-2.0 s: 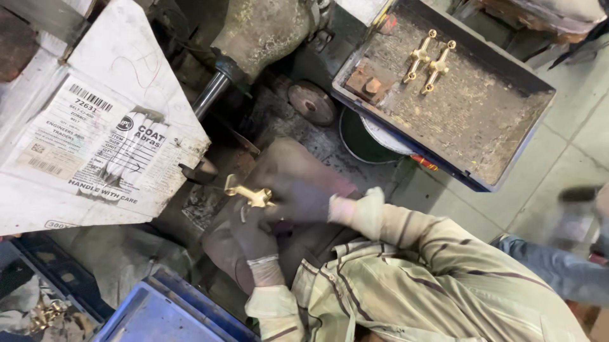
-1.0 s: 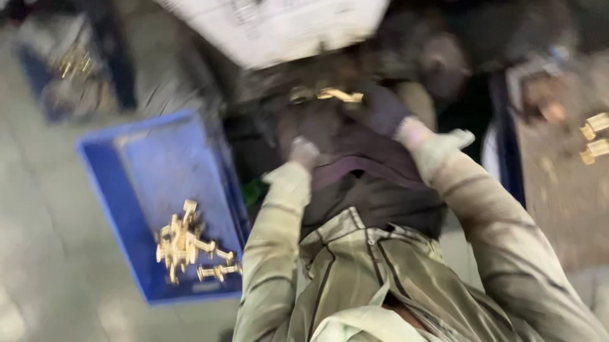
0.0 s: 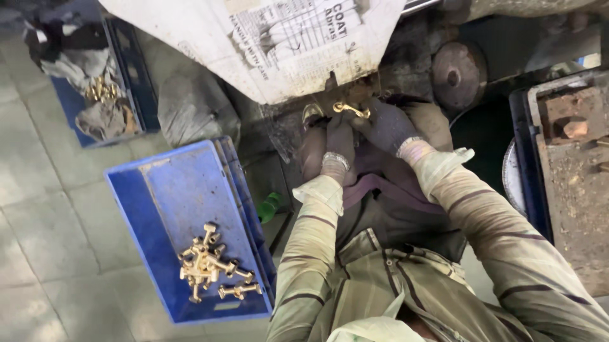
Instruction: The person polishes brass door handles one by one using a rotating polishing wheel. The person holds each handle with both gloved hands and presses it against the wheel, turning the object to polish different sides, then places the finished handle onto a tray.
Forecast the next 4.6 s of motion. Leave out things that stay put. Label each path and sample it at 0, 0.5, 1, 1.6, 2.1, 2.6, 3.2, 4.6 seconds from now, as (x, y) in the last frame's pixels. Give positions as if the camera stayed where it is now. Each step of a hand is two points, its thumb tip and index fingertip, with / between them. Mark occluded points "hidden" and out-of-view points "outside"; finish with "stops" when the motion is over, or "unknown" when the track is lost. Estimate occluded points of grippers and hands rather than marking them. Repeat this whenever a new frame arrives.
brass door handle: (354, 110) (352, 112) (347, 113) (353, 105) (345, 118) (344, 113) (350, 109) (360, 106)
left hand: (348, 118)/(357, 113) (346, 123)/(351, 112) (341, 120)/(347, 112) (343, 112)/(349, 105) (342, 121)/(341, 117) (344, 118)/(342, 115) (346, 112)/(346, 111) (356, 113)/(355, 110)
right hand: (354, 121)/(364, 101) (354, 123)/(362, 105) (348, 120)/(358, 102) (355, 117)/(366, 101) (351, 123)/(347, 118) (353, 118)/(346, 119) (349, 124)/(348, 115) (358, 122)/(358, 116)

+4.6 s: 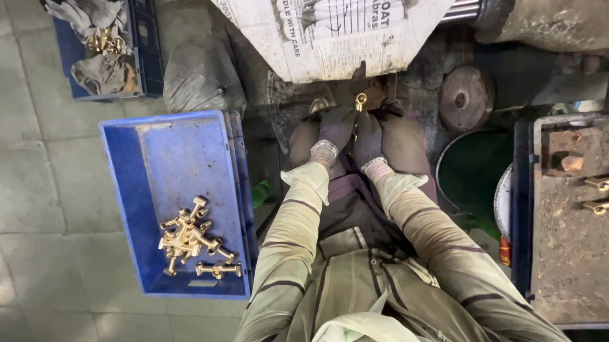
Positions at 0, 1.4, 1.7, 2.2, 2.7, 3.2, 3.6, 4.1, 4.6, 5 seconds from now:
brass door handle: (360, 108) (353, 103) (349, 108) (352, 108) (344, 109) (342, 110) (340, 108) (351, 102) (342, 117) (345, 113)
left hand: (355, 114)/(354, 112) (349, 111)/(357, 107) (344, 111)/(352, 110) (348, 112)/(352, 113) (338, 116)/(346, 110) (335, 116)/(344, 110) (335, 113)/(343, 105) (345, 106)/(348, 106) (341, 115)/(340, 111) (345, 112)/(345, 110)
right hand: (355, 123)/(357, 118) (356, 113)/(362, 94) (351, 119)/(359, 101) (354, 118)/(363, 104) (347, 118)/(355, 102) (345, 117)/(352, 107) (345, 118)/(353, 111) (358, 118)/(360, 103) (350, 121)/(346, 114) (350, 122)/(349, 114)

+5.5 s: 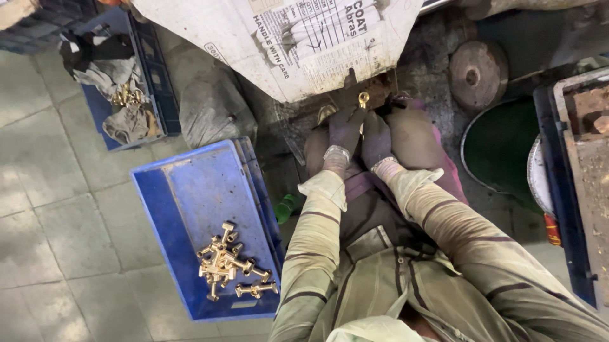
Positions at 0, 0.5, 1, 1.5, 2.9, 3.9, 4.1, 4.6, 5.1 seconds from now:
brass door handle: (363, 109) (352, 113) (361, 108) (362, 106) (405, 177) (373, 128) (367, 116) (364, 112) (367, 117)
left hand: (362, 112)/(362, 111) (351, 114)/(349, 112) (361, 107)/(361, 106) (362, 108)/(361, 110) (405, 192)/(391, 177) (357, 117)/(346, 101) (358, 107)/(348, 93) (355, 97)/(356, 94) (358, 101)/(350, 90)
right hand: (368, 117)/(364, 120) (361, 118)/(357, 115) (366, 115)/(363, 114) (367, 115)/(363, 116) (399, 187)/(395, 167) (373, 146)/(362, 124) (367, 133)/(358, 112) (358, 128)/(355, 120) (363, 136)/(356, 115)

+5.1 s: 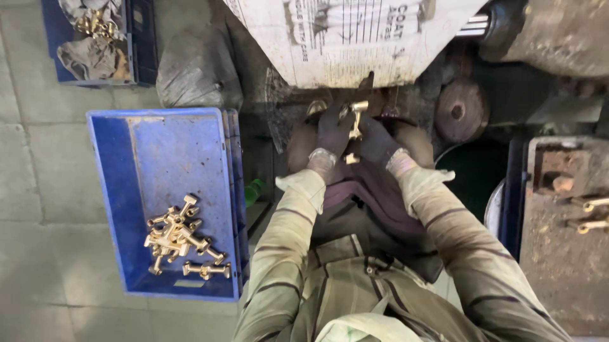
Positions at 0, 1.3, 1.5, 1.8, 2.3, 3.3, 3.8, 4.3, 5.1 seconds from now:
brass door handle: (355, 132) (354, 135) (356, 124) (355, 121) (385, 145) (349, 124) (354, 120) (357, 125) (361, 110)
left hand: (351, 115)/(345, 102) (348, 113)/(350, 107) (351, 121)/(351, 108) (349, 122)/(348, 110) (333, 112)/(339, 113) (347, 112)/(338, 99) (345, 112)/(347, 109) (353, 110)/(345, 95) (354, 108)/(355, 103)
right hand: (347, 149)/(344, 127) (345, 146)/(345, 130) (346, 134)/(345, 124) (347, 132)/(344, 122) (381, 157)/(372, 135) (343, 139)/(346, 121) (349, 135)/(347, 125) (346, 140)/(346, 115) (354, 130)/(348, 115)

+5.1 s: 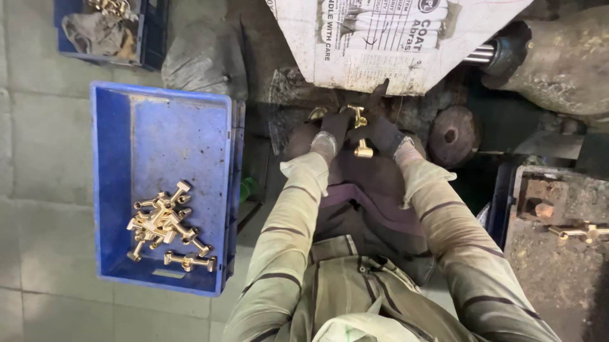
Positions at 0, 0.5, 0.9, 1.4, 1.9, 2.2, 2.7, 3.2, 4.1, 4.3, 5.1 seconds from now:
brass door handle: (360, 122) (359, 127) (353, 141) (343, 141) (340, 139) (337, 136) (342, 142) (393, 185) (394, 181) (394, 171) (472, 228)
left hand: (352, 119)/(353, 115) (352, 115)/(348, 105) (346, 117)/(347, 113) (341, 116)/(345, 114) (339, 120)/(341, 121) (335, 127)/(341, 119) (349, 136)/(351, 123) (377, 224)/(389, 195) (385, 218)/(392, 187) (363, 194)/(366, 168) (321, 161)/(320, 163)
right hand: (352, 140)/(347, 125) (354, 133)/(360, 113) (340, 148)/(348, 126) (333, 148)/(337, 133) (332, 136)/(337, 129) (332, 132)/(335, 130) (335, 161)/(349, 138) (366, 205)/(393, 201) (382, 199)/(407, 197) (387, 204)/(415, 189) (510, 256)/(518, 238)

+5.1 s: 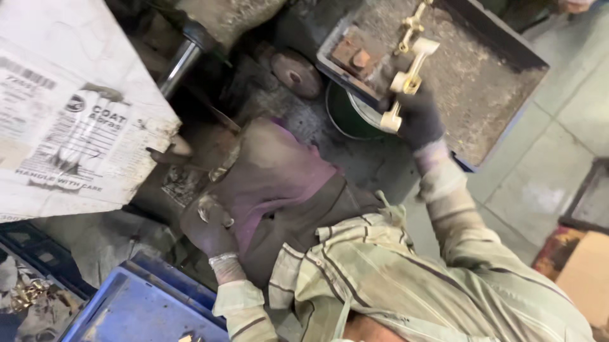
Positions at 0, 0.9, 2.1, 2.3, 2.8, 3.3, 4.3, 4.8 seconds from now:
brass door handle: (406, 84) (519, 88) (451, 3) stops
brass door handle: outside outside (154, 341) (153, 313) (240, 209) (245, 196) (238, 175) (240, 165)
left hand: (220, 203)/(221, 205) (198, 269)/(191, 266) (169, 323)/(161, 321) (173, 288)/(173, 283) (218, 224)/(205, 218) (259, 194)/(246, 185) (242, 175)/(242, 166) (246, 166)/(245, 161)
right hand: (398, 97)/(390, 79) (345, 137)/(346, 115) (263, 186)/(244, 155) (232, 212)/(202, 177) (263, 205)/(242, 188) (268, 201)/(245, 172) (290, 133)/(284, 113) (371, 45)/(385, 26)

